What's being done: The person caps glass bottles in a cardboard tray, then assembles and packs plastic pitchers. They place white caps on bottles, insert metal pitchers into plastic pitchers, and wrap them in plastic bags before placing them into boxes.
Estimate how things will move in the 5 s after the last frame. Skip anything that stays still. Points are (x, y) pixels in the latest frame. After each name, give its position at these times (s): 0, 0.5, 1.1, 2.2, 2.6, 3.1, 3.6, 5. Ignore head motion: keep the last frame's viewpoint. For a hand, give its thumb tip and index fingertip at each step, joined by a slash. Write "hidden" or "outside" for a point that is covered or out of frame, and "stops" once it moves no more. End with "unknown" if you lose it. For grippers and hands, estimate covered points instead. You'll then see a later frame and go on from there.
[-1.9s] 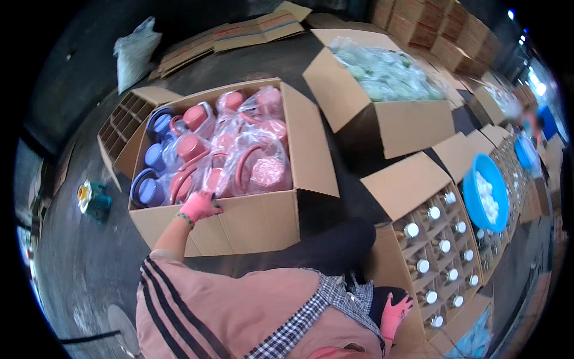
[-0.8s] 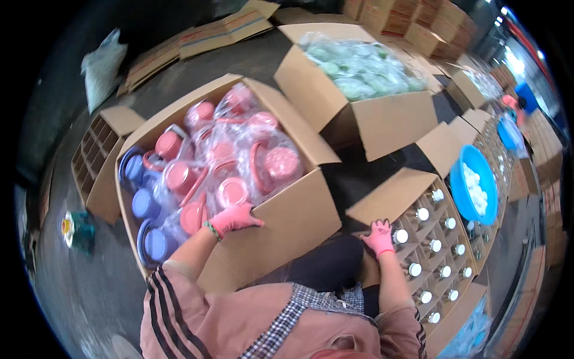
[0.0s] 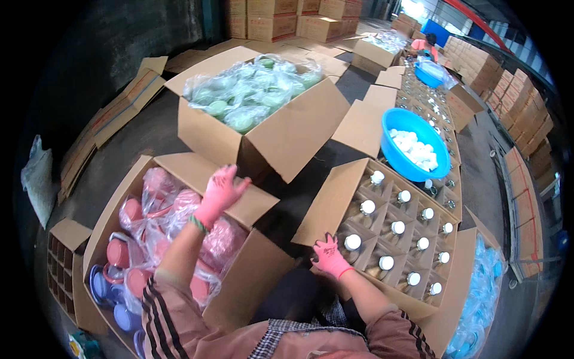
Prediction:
cardboard box of green pitchers: (254, 109) (259, 110) (283, 112) (304, 162) (314, 162) (320, 143) (294, 137) (302, 161)
left hand: (245, 184)/(232, 170) (255, 142)/(247, 132) (291, 166)/(283, 161) (290, 229)/(289, 218) (285, 214)/(280, 199) (283, 195)/(277, 183) (284, 195)/(280, 181) (286, 217)/(281, 202)
right hand: (312, 260)/(315, 248) (337, 200)/(345, 187) (352, 172)/(358, 163) (373, 340)/(381, 333) outside outside outside outside

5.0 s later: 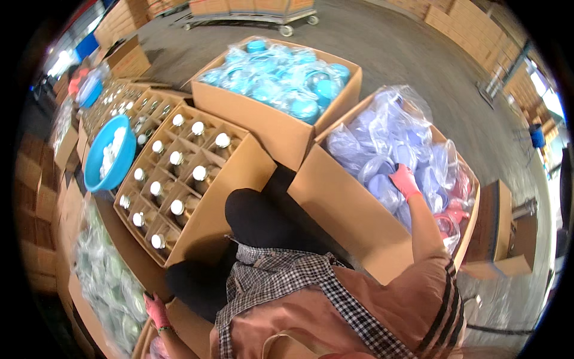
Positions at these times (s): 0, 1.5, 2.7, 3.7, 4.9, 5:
cardboard box of green pitchers: (112, 274) (107, 286) stops
purple plastic pitcher body: (395, 180) (211, 231) (244, 225) (192, 186) (199, 241) (198, 244)
round purple pitcher base cap: hidden hidden hidden (141, 229) (161, 213) (160, 218)
clear plastic bag: (395, 175) (190, 275) (212, 276) (207, 273) (245, 280) (245, 280)
left hand: (154, 292)/(146, 292) (157, 268)/(151, 256) (212, 264)/(200, 258) (211, 300)/(205, 301) (160, 229)/(139, 221) (151, 236)/(134, 228)
right hand: (391, 173)/(399, 166) (208, 159)/(189, 130) (246, 187)/(234, 148) (196, 133)/(194, 112) (177, 173)/(169, 186) (176, 176)/(169, 187)

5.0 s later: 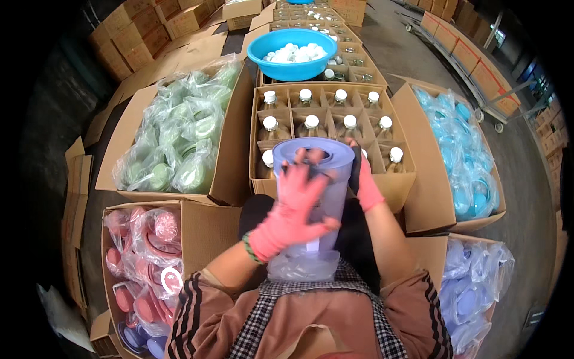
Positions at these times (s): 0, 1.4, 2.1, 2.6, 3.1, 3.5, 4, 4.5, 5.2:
round purple pitcher base cap: (312, 154) (297, 157) (290, 104) (256, 131) (267, 131) (238, 133) (179, 139) (231, 168) (292, 106)
silver glass liner with white cap: (360, 161) (360, 161) (360, 163) (360, 164) (364, 156) (391, 94) (248, 82) (302, 141) (301, 167)
left hand: (296, 161)/(286, 135) (272, 154)/(260, 135) (288, 136)/(277, 123) (244, 147)/(248, 142) (252, 145)/(254, 139) (232, 143)/(246, 132) (209, 108)/(222, 101) (254, 156)/(266, 150) (261, 117)/(244, 89)
right hand: (355, 141)/(338, 139) (342, 132)/(324, 136) (292, 136)/(299, 95) (343, 158)/(358, 150) (354, 157)/(365, 143) (449, 73)/(450, 77) (309, 134)/(314, 109) (323, 141)/(329, 113) (347, 78)/(315, 95)

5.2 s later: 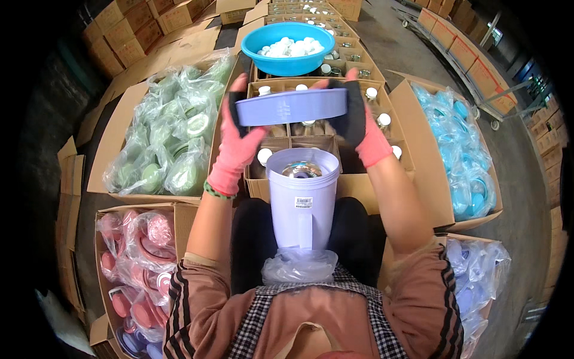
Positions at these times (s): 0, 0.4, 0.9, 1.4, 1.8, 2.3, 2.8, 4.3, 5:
purple plastic pitcher body: (303, 205) (302, 208) (304, 213) (305, 217) (306, 214) (304, 214) (298, 213) (303, 216) (295, 209)
round purple pitcher base cap: (291, 106) (302, 156) (305, 164) (306, 167) (307, 166) (305, 169) (298, 167) (305, 173) (296, 170)
left hand: (259, 118)/(240, 87) (267, 156)/(270, 140) (280, 206)/(276, 149) (285, 210)/(284, 167) (285, 210)/(284, 163) (270, 151)/(275, 162) (272, 203)/(271, 153) (287, 208)/(276, 166) (260, 149)/(268, 148)
right hand: (350, 77)/(316, 94) (338, 136)/(321, 140) (329, 189)/(330, 145) (332, 205)/(335, 170) (345, 169)/(339, 143) (308, 139)/(310, 152) (327, 192)/(324, 159) (334, 172)/(329, 151) (349, 148)/(334, 151)

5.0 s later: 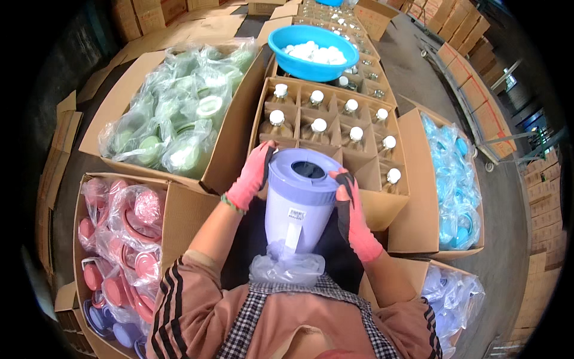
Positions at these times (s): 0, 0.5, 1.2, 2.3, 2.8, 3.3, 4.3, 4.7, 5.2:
purple plastic pitcher body: (299, 211) (302, 213) (300, 219) (323, 224) (311, 223) (313, 244) stops
round purple pitcher base cap: (306, 173) (314, 179) (319, 194) (342, 178) (331, 187) hidden hidden hidden (327, 183)
clear plastic bag: (287, 267) (287, 267) (287, 267) (224, 231) (98, 60) (314, 161) (355, 169) (351, 128) (331, 108)
left hand: (275, 145)/(282, 146) (271, 147)/(288, 143) (288, 162)/(310, 172) (174, 216)/(183, 204) unknown
right hand: (362, 163)/(345, 163) (351, 162)/(341, 161) (317, 191)/(325, 193) (340, 244)/(310, 251) (310, 260)/(301, 264) (346, 191)/(341, 170) (358, 184)/(348, 167) (342, 197)/(353, 170) (346, 171)/(345, 165)

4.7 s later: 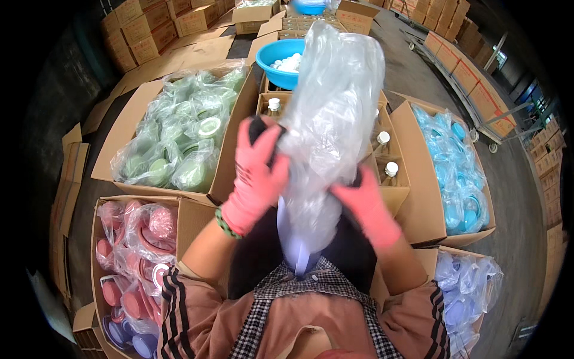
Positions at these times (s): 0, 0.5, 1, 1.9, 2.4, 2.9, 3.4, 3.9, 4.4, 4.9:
purple plastic pitcher body: (307, 229) (307, 229) (307, 229) (296, 202) (240, 254) (290, 164) (293, 209) (343, 228) (334, 220) (322, 121)
round purple pitcher base cap: hidden (314, 177) (314, 177) (295, 164) (283, 167) hidden hidden hidden hidden hidden
clear plastic bag: (327, 126) (320, 113) (312, 141) (297, 172) (323, 177) (370, 149) (353, 229) (345, 244) (338, 234) (378, 117)
green pitcher in plastic bag: (193, 171) (193, 171) (193, 171) (193, 171) (193, 171) (193, 171) (193, 171) (205, 169) (185, 167) (80, 179)
left hand: (273, 148)/(275, 124) (274, 167)/(276, 161) (263, 167)/(271, 167) (294, 223)/(296, 224) (288, 233)/(278, 204) (281, 235)/(278, 217) (302, 243)/(269, 176) (226, 144)/(219, 150) (210, 147)/(211, 143) (39, 219)/(28, 213)
right hand: (329, 188)/(338, 164) (343, 170)/(341, 165) (351, 181)/(344, 180) (331, 207)/(324, 199) (332, 218)/(316, 199) (391, 135)/(398, 112) (371, 216)/(375, 205) (380, 235)/(384, 227) (365, 231)/(369, 224) (388, 149)/(386, 136)

